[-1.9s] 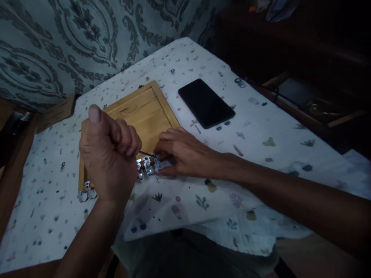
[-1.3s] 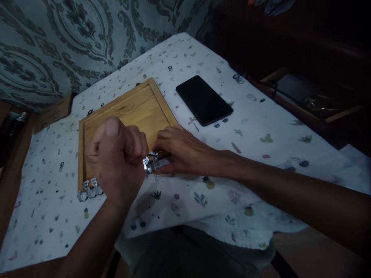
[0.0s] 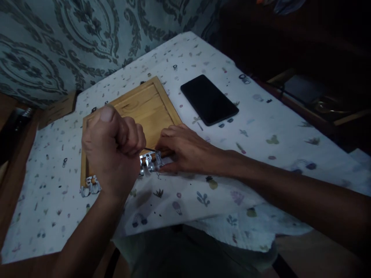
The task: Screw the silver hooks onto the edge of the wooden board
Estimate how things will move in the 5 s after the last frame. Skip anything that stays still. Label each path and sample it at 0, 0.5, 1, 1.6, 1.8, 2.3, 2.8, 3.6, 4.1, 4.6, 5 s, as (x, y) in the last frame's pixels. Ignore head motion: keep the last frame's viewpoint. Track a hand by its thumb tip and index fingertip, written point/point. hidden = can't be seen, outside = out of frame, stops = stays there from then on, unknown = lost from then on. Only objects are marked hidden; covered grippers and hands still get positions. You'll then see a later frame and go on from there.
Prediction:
black and yellow screwdriver: (126, 143) (125, 144) (126, 147) (132, 139) (133, 139) (129, 139) (132, 135) (121, 142) (127, 147) (129, 148) (135, 152)
left hand: (131, 101)/(113, 147) (108, 104)/(113, 146) (117, 106)/(118, 152) (146, 86)/(125, 145) (146, 103)/(132, 143) (123, 104)/(125, 137) (159, 100)/(128, 138) (74, 84)/(111, 134) (92, 96)/(121, 141) (99, 103)/(125, 147) (131, 116)/(138, 154)

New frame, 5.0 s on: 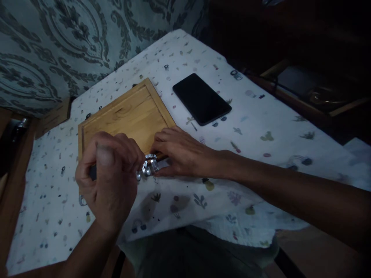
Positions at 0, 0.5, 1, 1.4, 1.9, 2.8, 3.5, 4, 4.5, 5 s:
black and yellow screwdriver: (120, 165) (121, 150) (118, 152) (116, 155) (117, 154) (119, 147) (114, 151) (116, 156) (118, 159) (123, 155)
left hand: (115, 128)/(124, 167) (138, 104)/(116, 154) (131, 110)/(111, 159) (106, 120)/(108, 154) (100, 118)/(109, 152) (125, 105)/(111, 149) (77, 93)/(94, 148) (86, 116)/(102, 155) (105, 127)/(110, 162) (131, 122)/(120, 161)

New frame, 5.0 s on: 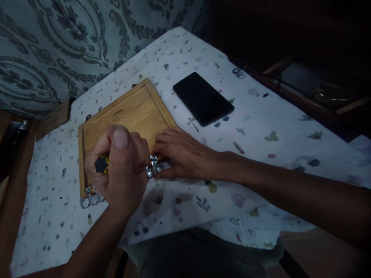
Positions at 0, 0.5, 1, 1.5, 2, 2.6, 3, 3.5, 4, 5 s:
black and yellow screwdriver: (123, 161) (128, 149) (129, 152) (119, 155) (119, 157) (126, 145) (125, 155) (125, 159) (127, 140) (124, 149)
left hand: (131, 126)/(120, 167) (158, 124)/(122, 154) (157, 132)/(118, 161) (96, 118)/(99, 154) (105, 120)/(106, 157) (153, 113)/(114, 144) (159, 125)/(119, 155) (124, 119)/(122, 132) (114, 78)/(132, 131) unknown

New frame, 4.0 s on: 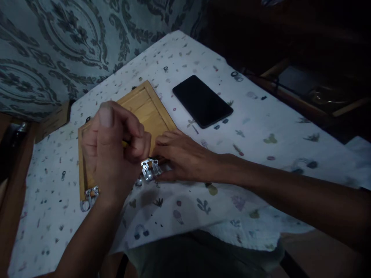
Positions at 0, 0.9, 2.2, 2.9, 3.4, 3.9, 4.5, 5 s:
black and yellow screwdriver: (129, 145) (126, 155) (115, 163) (113, 165) (118, 167) (128, 157) (94, 152) (108, 158)

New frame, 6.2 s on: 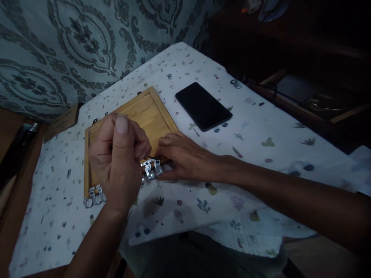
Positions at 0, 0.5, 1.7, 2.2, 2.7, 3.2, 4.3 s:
black and yellow screwdriver: (131, 151) (132, 150) (128, 148) (130, 147) (123, 147) (127, 147) (124, 154)
left hand: (128, 106)/(138, 148) (140, 111)/(141, 151) (126, 109)/(138, 138) (136, 102)/(138, 143) (104, 93)/(129, 135) (136, 110)/(137, 137) (112, 120)/(122, 142)

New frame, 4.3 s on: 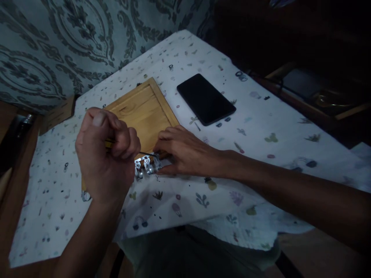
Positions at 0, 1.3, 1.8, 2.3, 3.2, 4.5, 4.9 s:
black and yellow screwdriver: (121, 146) (132, 144) (136, 147) (119, 145) (123, 151) (122, 140) (124, 140)
left hand: (108, 108)/(119, 132) (140, 107)/(133, 145) (176, 113)/(140, 151) (118, 105)/(115, 142) (127, 113)/(124, 154) (133, 92)/(135, 124) (131, 94)/(133, 124)

